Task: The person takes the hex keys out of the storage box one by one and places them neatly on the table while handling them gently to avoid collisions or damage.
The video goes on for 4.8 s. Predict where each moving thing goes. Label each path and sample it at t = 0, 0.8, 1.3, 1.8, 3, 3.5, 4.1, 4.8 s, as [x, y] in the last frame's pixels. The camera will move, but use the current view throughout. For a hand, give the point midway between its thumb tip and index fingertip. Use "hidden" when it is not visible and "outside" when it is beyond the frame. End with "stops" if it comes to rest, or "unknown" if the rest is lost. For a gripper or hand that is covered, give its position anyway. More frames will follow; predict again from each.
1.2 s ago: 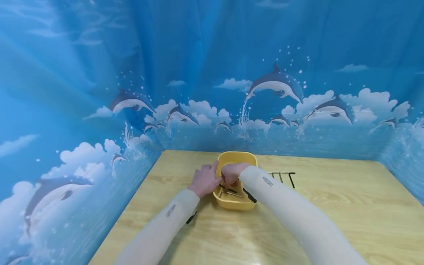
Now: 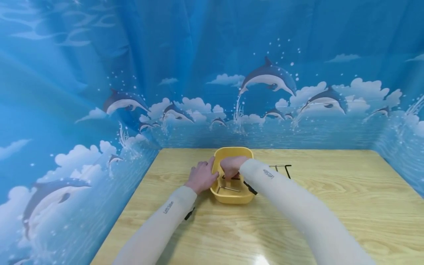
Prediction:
black hex key: [232, 178] [239, 174] [260, 171] [278, 171] [300, 176] [297, 173] [295, 172] hidden
right hand: [229, 180] [239, 174] [259, 171] [276, 170] [301, 174] [299, 173] [298, 172] [268, 168]

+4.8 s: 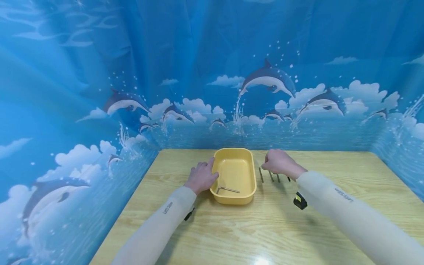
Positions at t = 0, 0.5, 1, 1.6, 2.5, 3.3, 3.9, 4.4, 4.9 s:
silver hex key: [228, 190] [228, 190] [228, 190] [228, 190] [228, 188] [233, 177] [240, 169] [261, 165] [288, 169]
right hand: [267, 169] [244, 171] [230, 176] [227, 186] [231, 184] [232, 179] [237, 171] [257, 167] [284, 170]

